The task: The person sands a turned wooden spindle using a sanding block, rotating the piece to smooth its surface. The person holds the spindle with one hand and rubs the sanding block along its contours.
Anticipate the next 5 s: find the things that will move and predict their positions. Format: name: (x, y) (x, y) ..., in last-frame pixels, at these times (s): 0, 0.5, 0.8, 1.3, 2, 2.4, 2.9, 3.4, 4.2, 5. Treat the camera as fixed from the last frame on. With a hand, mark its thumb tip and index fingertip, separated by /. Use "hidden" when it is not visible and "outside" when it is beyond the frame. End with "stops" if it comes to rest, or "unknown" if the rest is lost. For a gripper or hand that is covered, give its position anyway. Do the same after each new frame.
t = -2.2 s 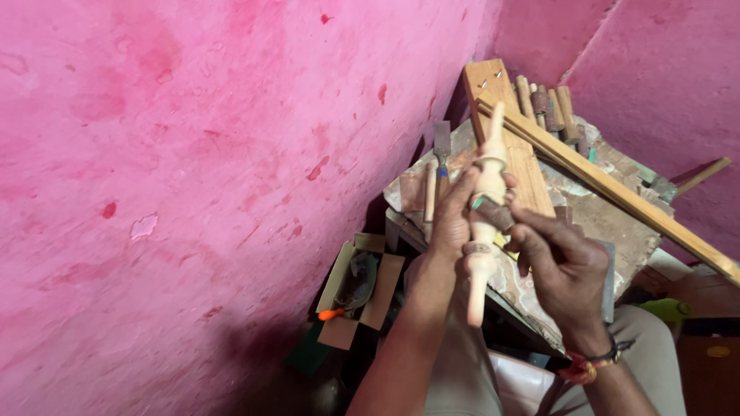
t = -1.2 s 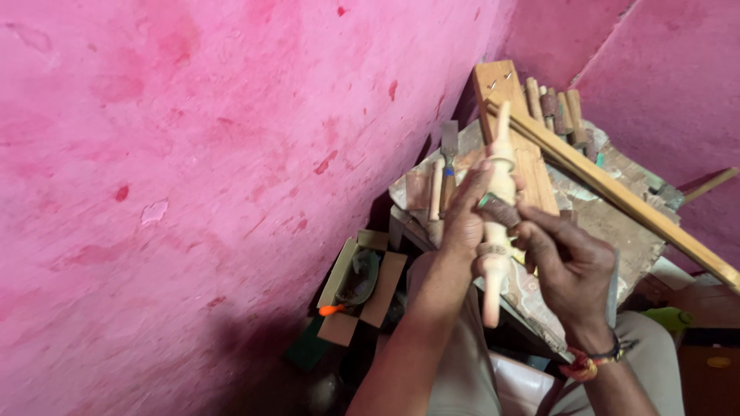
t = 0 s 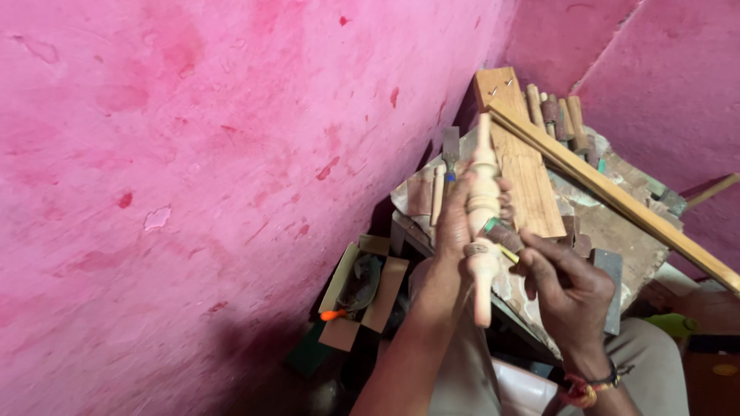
small brown sanding block: (503, 235) (499, 215) (503, 219) (494, 235) (497, 234) (500, 234) (498, 217) (497, 234) (503, 221) (496, 217)
left hand: (467, 168)/(491, 166) (473, 175)/(489, 161) (477, 177)/(494, 170) (475, 170)/(491, 164) (473, 169)/(490, 160) (472, 167)/(494, 168) (473, 173)/(494, 168) (467, 169)/(488, 161) (472, 168)/(490, 161) (471, 177)/(496, 185)
right hand: (526, 244)/(525, 225) (526, 243)/(525, 222) (528, 242)/(526, 221) (523, 243)/(521, 223) (525, 241)/(522, 221) (524, 242)/(523, 222) (523, 241)/(523, 221) (522, 241)/(522, 222) (525, 238)/(524, 219) (508, 232)/(514, 213)

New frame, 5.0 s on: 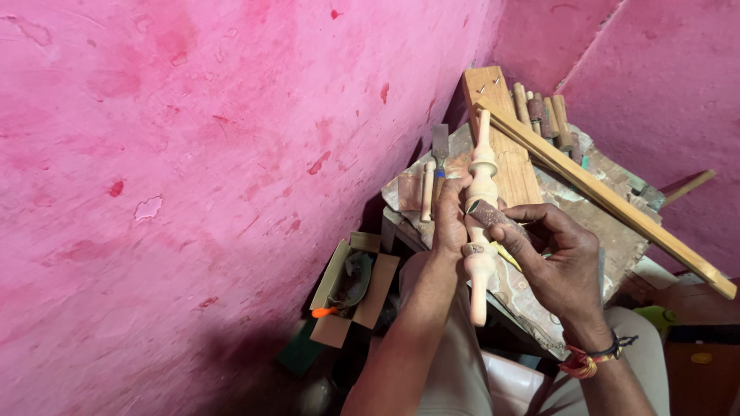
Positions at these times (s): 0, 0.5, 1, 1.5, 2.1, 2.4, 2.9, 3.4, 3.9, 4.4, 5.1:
small brown sanding block: (488, 215) (486, 207) (473, 212) (475, 210) (489, 215) (488, 222) (481, 214) (492, 213) (485, 221) (493, 210) (492, 209)
left hand: (464, 175)/(489, 183) (468, 170)/(489, 175) (457, 168)/(479, 174) (454, 167)/(476, 172) (455, 165)/(478, 172) (455, 165)/(476, 173) (455, 165)/(475, 169) (462, 169)/(478, 167) (459, 168)/(476, 168) (457, 170)/(477, 172) (455, 171)/(477, 174)
right hand: (500, 229)/(505, 210) (500, 224)/(497, 200) (490, 226)/(487, 204) (490, 220)/(489, 197) (501, 221)/(501, 201) (498, 225)/(501, 205) (501, 224)/(503, 207) (503, 223)/(507, 204) (503, 227)/(507, 206) stops

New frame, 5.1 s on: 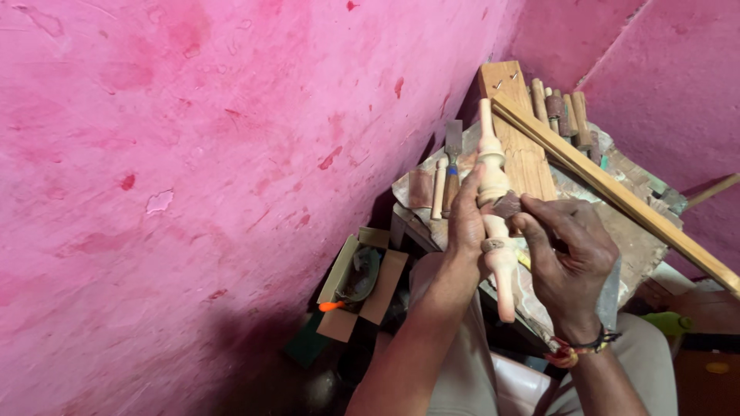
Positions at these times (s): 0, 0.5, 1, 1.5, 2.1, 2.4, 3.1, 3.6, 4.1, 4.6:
small brown sanding block: (506, 206) (505, 225) (502, 208) (509, 225) (505, 224) (504, 224) (502, 227) (506, 205) (509, 222) (507, 205)

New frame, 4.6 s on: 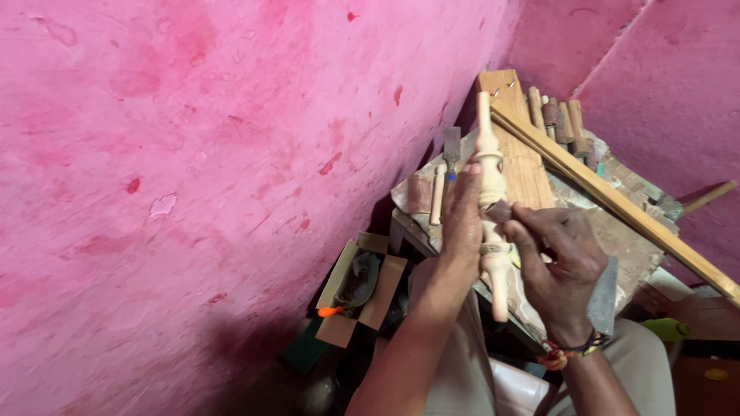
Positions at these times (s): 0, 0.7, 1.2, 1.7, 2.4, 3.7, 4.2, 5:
turned wooden spindle: (493, 206) (483, 205) (488, 209) (482, 207) (476, 207) (483, 209) stops
small brown sanding block: (499, 211) (495, 218) (508, 223) (498, 219) (495, 224) (496, 218) (504, 228) (500, 216)

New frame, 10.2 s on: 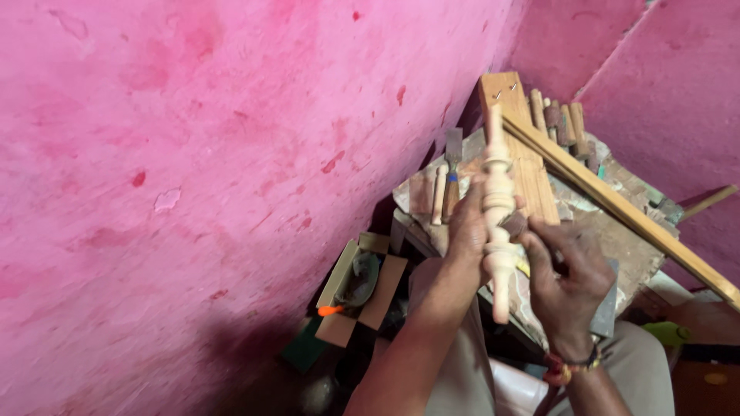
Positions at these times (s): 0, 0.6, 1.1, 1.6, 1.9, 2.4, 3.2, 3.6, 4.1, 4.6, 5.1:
left hand: (472, 176)/(499, 179) (478, 173)/(508, 174) stops

